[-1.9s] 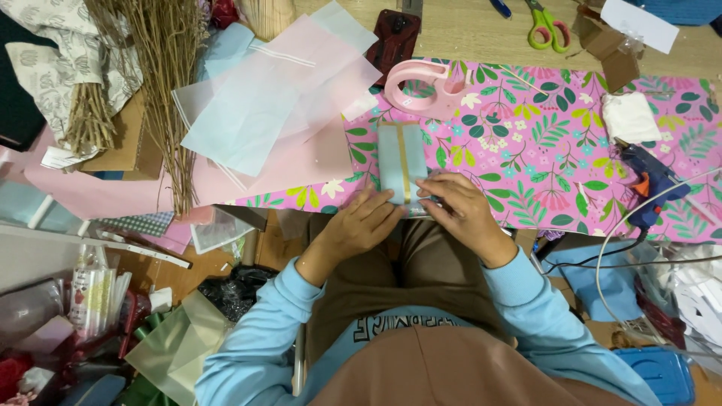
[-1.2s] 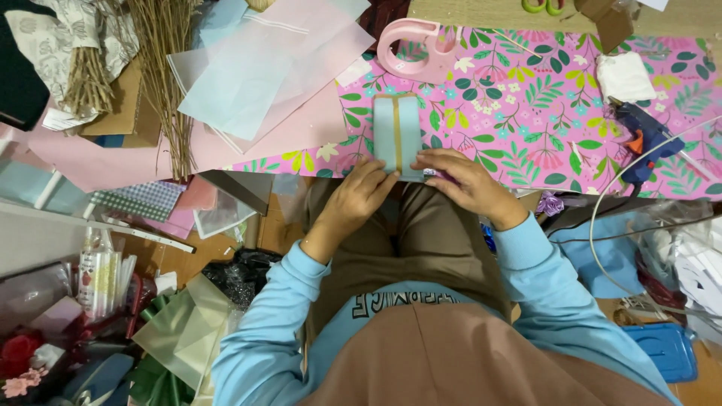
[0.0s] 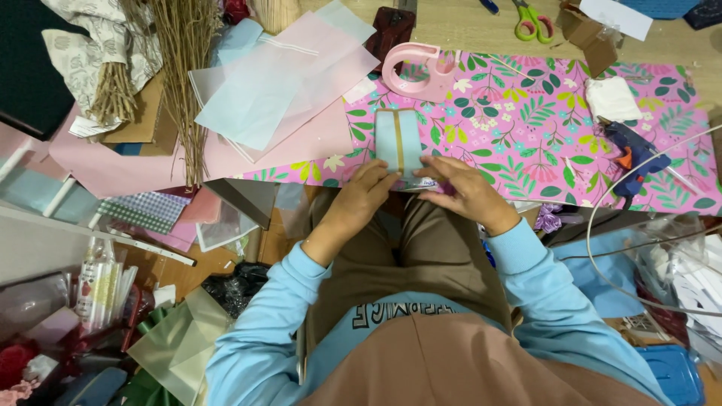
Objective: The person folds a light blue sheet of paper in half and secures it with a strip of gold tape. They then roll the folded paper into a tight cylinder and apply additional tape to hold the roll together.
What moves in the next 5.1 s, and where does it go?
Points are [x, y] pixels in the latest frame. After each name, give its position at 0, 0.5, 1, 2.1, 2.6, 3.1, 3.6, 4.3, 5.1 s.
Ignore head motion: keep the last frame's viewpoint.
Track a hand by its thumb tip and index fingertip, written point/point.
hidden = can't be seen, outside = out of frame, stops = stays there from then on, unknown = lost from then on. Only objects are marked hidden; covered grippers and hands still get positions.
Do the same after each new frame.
light blue paper packet with gold stripe: [398, 145] [405, 157] [411, 161] [408, 174] stops
left hand: [390, 182]/[396, 169] [397, 181]/[409, 174] [397, 164]/[410, 156] [399, 172]/[399, 170] [399, 167]/[405, 160] [398, 166]/[412, 163] [394, 162]/[410, 162] [396, 166]/[410, 163] [400, 169]/[410, 166]
right hand: [419, 193]/[423, 154] [430, 178]/[454, 137] [432, 164]/[463, 112] [425, 173]/[456, 122] [425, 175]/[458, 123] [423, 174]/[445, 124] [451, 167]/[445, 155] [422, 176]/[444, 138] [424, 171]/[471, 117]

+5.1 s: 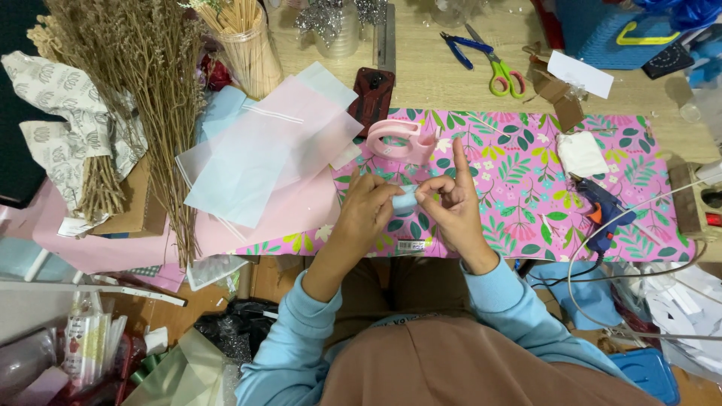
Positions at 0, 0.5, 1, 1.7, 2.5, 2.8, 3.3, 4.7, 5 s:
left hand: [391, 195]/[401, 193] [392, 198]/[406, 186] [398, 201]/[413, 192] [400, 202]/[413, 191] [405, 197]/[410, 196] [406, 199]/[411, 198] [404, 200]/[410, 198] [389, 192]/[394, 182] [388, 191]/[389, 173]
right hand: [416, 196]/[460, 142] [417, 200]/[455, 142] [419, 195]/[461, 141] [416, 201]/[457, 144] [444, 180]/[440, 163] [429, 190]/[423, 195] [421, 189]/[413, 193] [411, 195]/[408, 189] [409, 194]/[400, 186]

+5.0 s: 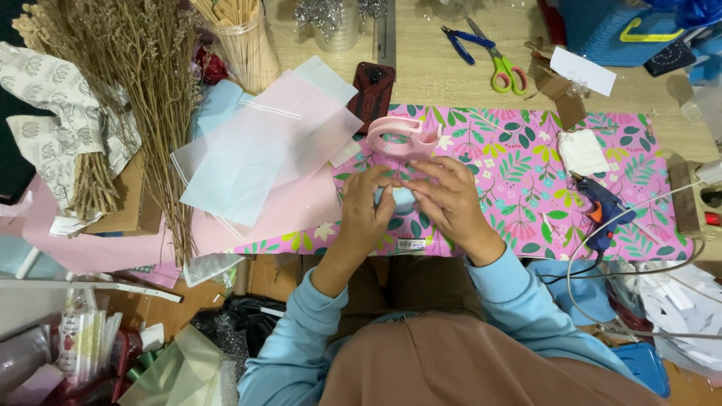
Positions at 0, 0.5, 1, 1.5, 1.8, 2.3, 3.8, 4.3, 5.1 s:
light blue paper packet with gold stripe: [398, 200] [405, 193] [408, 189] [410, 188] [409, 188] [409, 187] [408, 189] [407, 188] [398, 194]
pink tape dispenser: [402, 139] [402, 139] [402, 148] [394, 150] [393, 152] [396, 152] [400, 154] [394, 154] [390, 148]
left hand: [390, 187]/[390, 169] [393, 185]/[401, 161] [393, 182]/[406, 152] [395, 180]/[404, 159] [394, 182]/[405, 160] [393, 179]/[401, 162] [393, 181]/[401, 164] [392, 181]/[400, 161] [383, 192]/[381, 193]
right hand: [412, 191]/[402, 182] [450, 139]/[444, 126] [421, 163]/[415, 124] [419, 153]/[417, 148] [424, 152]/[420, 150] [423, 150]/[424, 150] [438, 153]/[440, 148] [411, 195]/[421, 167] [408, 199]/[420, 181]

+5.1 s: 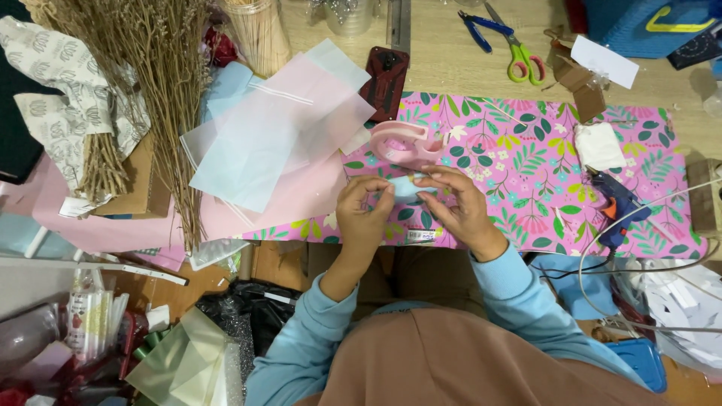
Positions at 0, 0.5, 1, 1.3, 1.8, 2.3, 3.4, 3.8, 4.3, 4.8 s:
light blue paper packet with gold stripe: [407, 189] [406, 191] [405, 194] [404, 193] [401, 190] [405, 193] [423, 184] [424, 181] [427, 179] [431, 172]
left hand: [392, 186]/[389, 187] [386, 183]/[388, 177] [388, 184]/[391, 178] [387, 184]/[390, 178] [386, 182]/[383, 176] [389, 194]/[378, 185] [416, 200]/[402, 162] [402, 186]/[398, 156] [421, 188]/[402, 156] [424, 181]/[401, 154]
right hand: [417, 195]/[431, 176] [409, 186]/[404, 181] [404, 179]/[400, 178] [399, 183]/[395, 174] [396, 181]/[386, 174] [410, 188]/[400, 159] [441, 199]/[465, 156] [434, 197]/[452, 163] [441, 188]/[459, 148] [440, 174]/[461, 140]

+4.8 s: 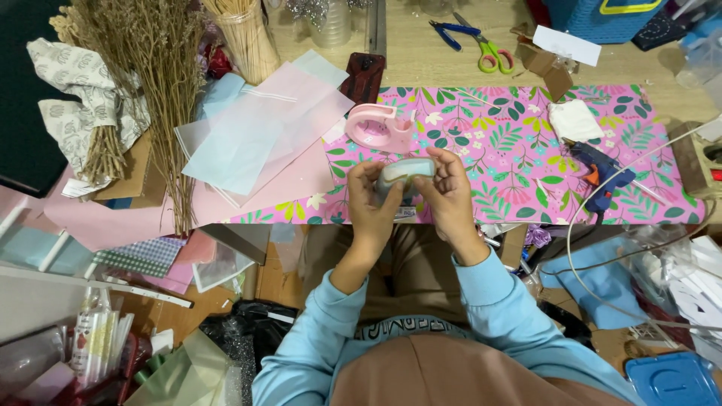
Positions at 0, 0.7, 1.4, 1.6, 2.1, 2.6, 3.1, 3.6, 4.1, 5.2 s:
light blue paper packet with gold stripe: [406, 176] [410, 192] [406, 197] [406, 195] [405, 191] stops
left hand: [399, 183]/[377, 160] [407, 207]/[404, 176] [403, 205]/[399, 191] [402, 202]/[400, 191] [401, 198]/[392, 166] [398, 187]/[399, 177] [405, 189]/[402, 177] [401, 181]/[404, 178] [401, 189]/[396, 167] [402, 192]/[388, 161]
right hand: [416, 178]/[430, 147] [419, 205]/[421, 164] [414, 205]/[413, 188] [414, 205]/[414, 189] [410, 203]/[411, 191] [406, 189]/[413, 184] [406, 187]/[420, 156] [408, 189]/[413, 157] [406, 178]/[406, 171] [426, 192]/[430, 177]

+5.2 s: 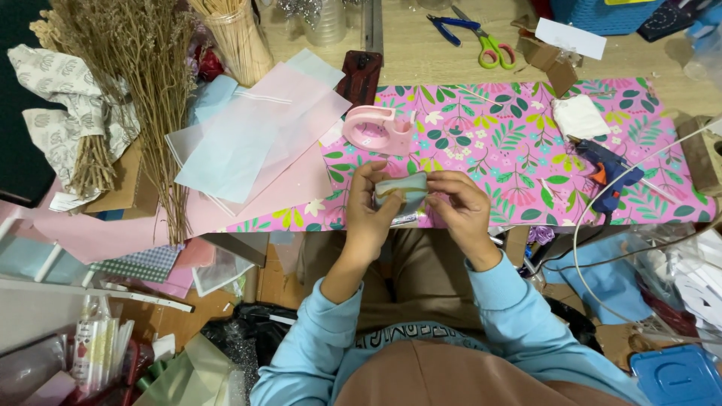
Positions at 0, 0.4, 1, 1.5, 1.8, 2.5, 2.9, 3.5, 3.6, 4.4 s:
light blue paper packet with gold stripe: [403, 192] [404, 206] [403, 198] [405, 197] [409, 196] [411, 199] [413, 200] [416, 198] [414, 199] [411, 208]
left hand: [400, 197]/[385, 165] [405, 200]/[402, 150] [408, 195]/[417, 148] [408, 193]/[412, 155] [409, 192]/[411, 154] [412, 199]/[415, 158] [418, 202]/[421, 161] [413, 194]/[393, 172] [413, 193]/[394, 175] [415, 196]/[400, 169]
right hand: [425, 196]/[428, 180] [429, 210]/[422, 197] [420, 209]/[418, 205] [419, 206]/[418, 203] [423, 208]/[421, 200] [427, 214]/[427, 206] [429, 216]/[432, 207] [427, 210]/[428, 162] [427, 212]/[434, 165] [425, 211]/[407, 181]

